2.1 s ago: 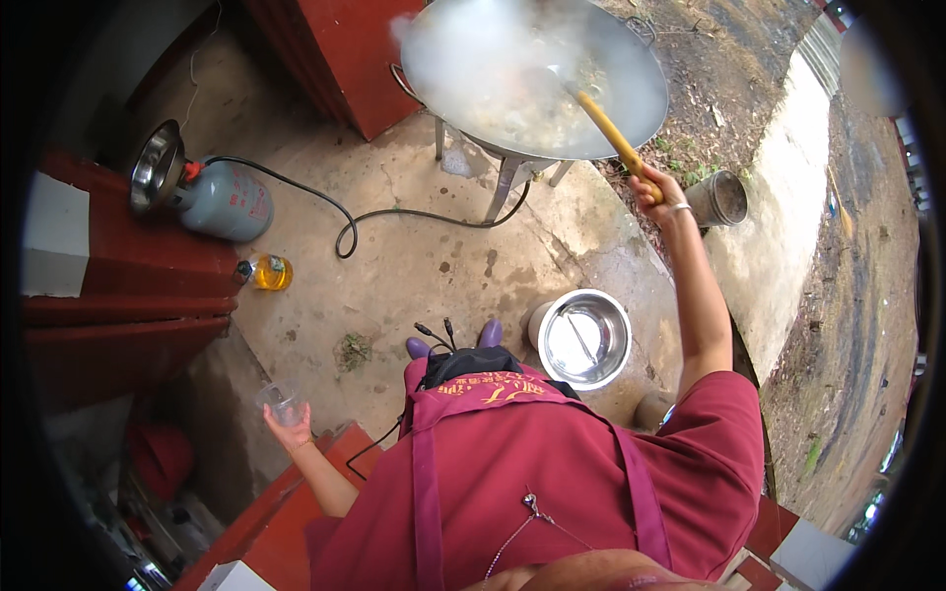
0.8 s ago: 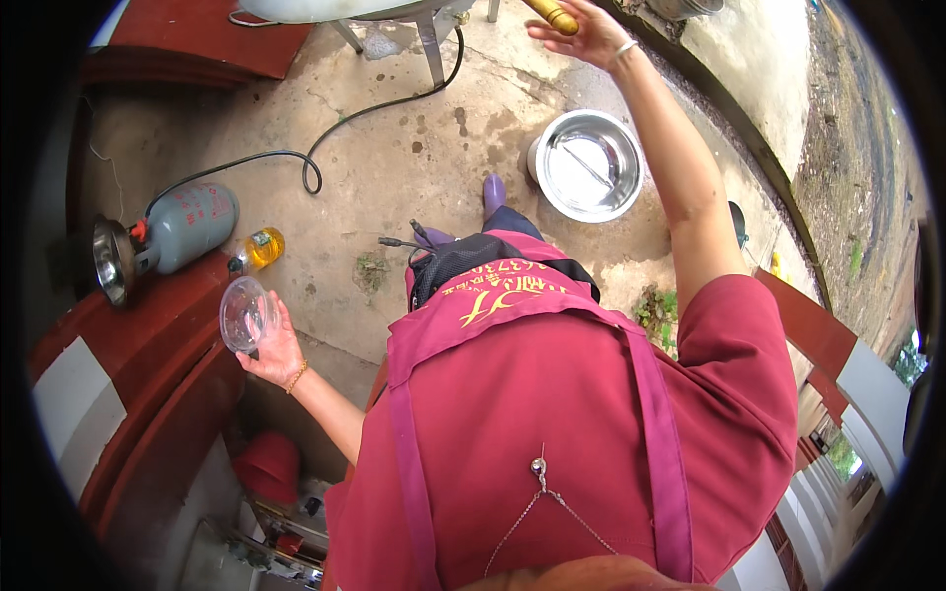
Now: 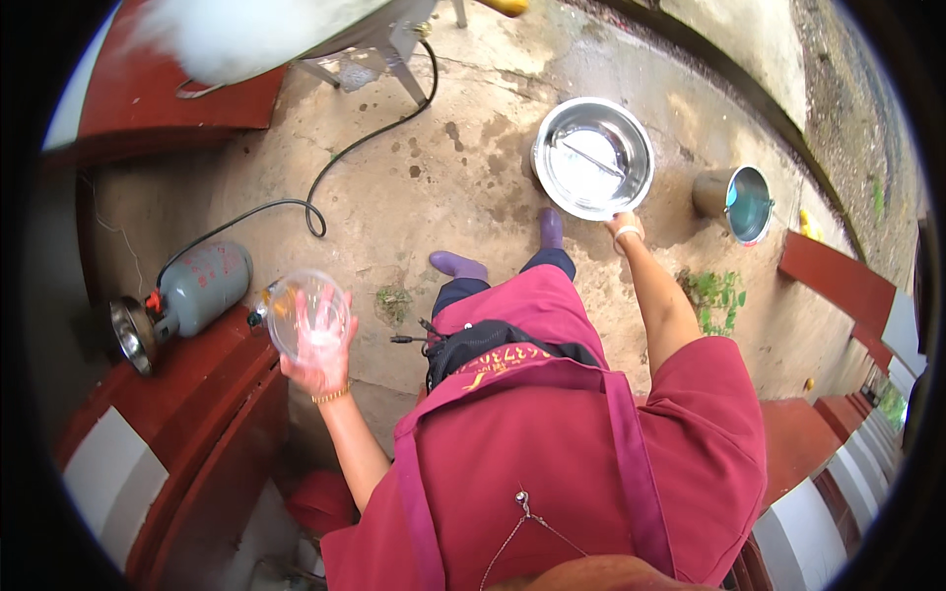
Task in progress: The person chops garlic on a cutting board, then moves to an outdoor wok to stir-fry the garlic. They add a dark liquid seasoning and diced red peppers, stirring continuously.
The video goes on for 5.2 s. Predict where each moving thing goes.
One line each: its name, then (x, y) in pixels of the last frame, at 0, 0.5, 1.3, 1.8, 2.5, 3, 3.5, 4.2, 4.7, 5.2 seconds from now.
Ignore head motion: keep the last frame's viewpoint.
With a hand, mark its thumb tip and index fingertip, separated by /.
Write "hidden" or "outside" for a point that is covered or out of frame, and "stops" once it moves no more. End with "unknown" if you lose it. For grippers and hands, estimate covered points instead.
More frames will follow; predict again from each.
clear plastic bowl: (307, 315) (411, 294) (325, 414) (272, 499) (288, 530) (325, 576) outside outside outside outside
metal ladle: (588, 158) (582, 149) (600, 178) (253, 254) (218, 424) (271, 506) (314, 572) outside outside outside
left hand: (286, 356)/(304, 290) (398, 305)/(395, 273) (329, 448)/(321, 383) (301, 510)/(281, 474) (319, 521)/(311, 511) (343, 562)/(342, 559) (382, 583)/(384, 583) outside outside outside
right hand: (609, 220)/(612, 215) (601, 173)/(603, 171) (616, 195)/(625, 193) (291, 226)/(294, 212) (210, 399)/(207, 392) (261, 486)/(259, 481) (301, 559)/(301, 557) outside outside outside

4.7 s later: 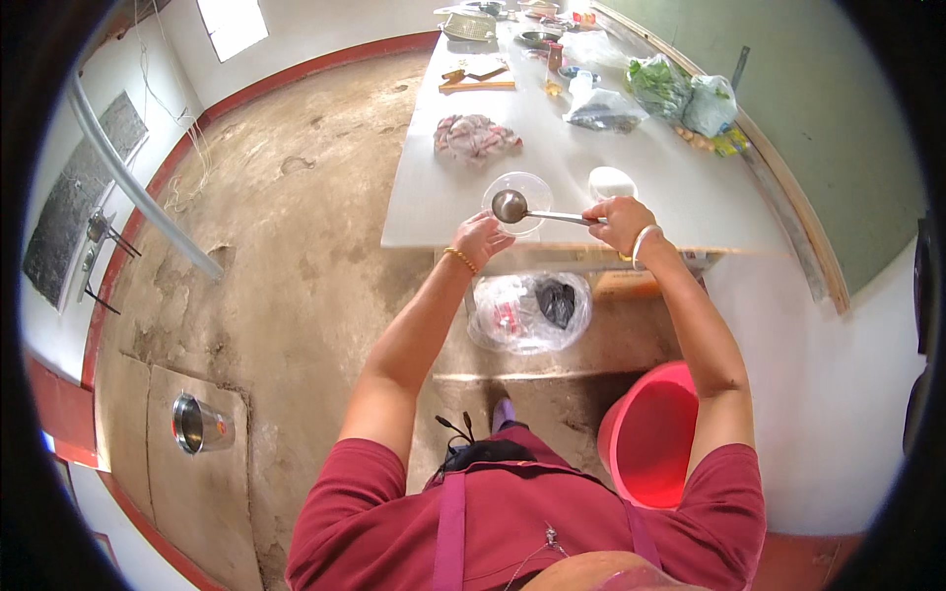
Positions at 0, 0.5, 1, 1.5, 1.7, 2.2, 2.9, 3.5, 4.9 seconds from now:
clear plastic bowl: (516, 202) (510, 146) (510, 143) (510, 143) (510, 143) (510, 143) hidden hidden hidden
metal ladle: (547, 216) (524, 171) (531, 179) (540, 180) (540, 180) (540, 180) (540, 180) hidden hidden
white cloth with red stripes: (475, 137) (475, 137) (475, 140) (428, 133) (403, 125) (489, 313) (505, 588) outside outside
left hand: (495, 221)/(497, 215) (495, 171)/(482, 167) (475, 154)/(469, 127) (407, 112)/(407, 111) (378, 112)/(395, 105) (483, 291)/(506, 311) (552, 586)/outside outside outside
right hand: (593, 232)/(585, 220) (551, 204)/(546, 189) (551, 224)/(563, 200) (525, 243)/(539, 221) (478, 225)/(502, 199) (512, 317)/(502, 303) outside outside unknown

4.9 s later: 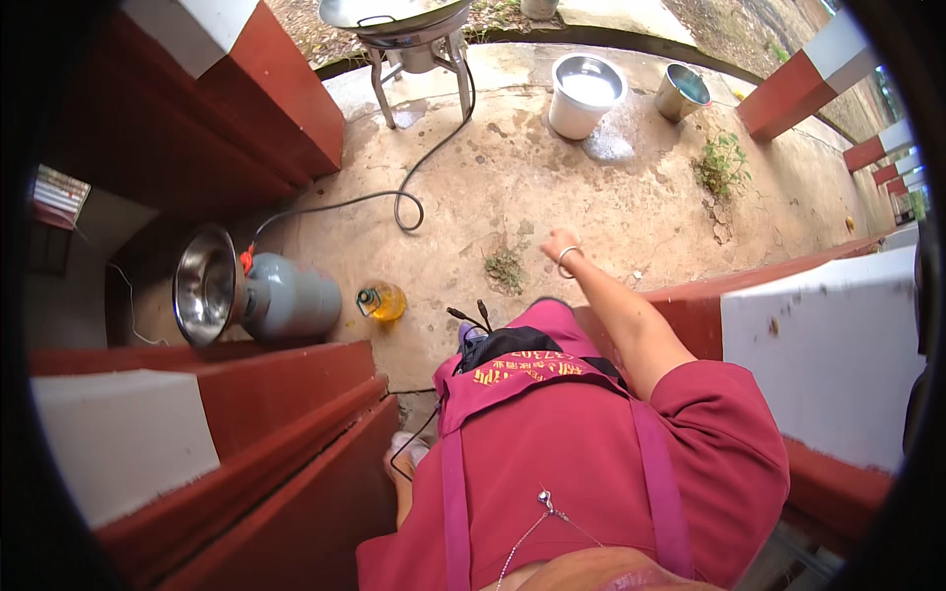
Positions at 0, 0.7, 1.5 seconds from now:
white cloth with red stripes: (406, 451) (459, 312) (524, 219)
left hand: (398, 439)/(393, 438) (444, 312)/(440, 323) (522, 218)/(510, 233)
right hand: (544, 249)/(554, 238) outside outside

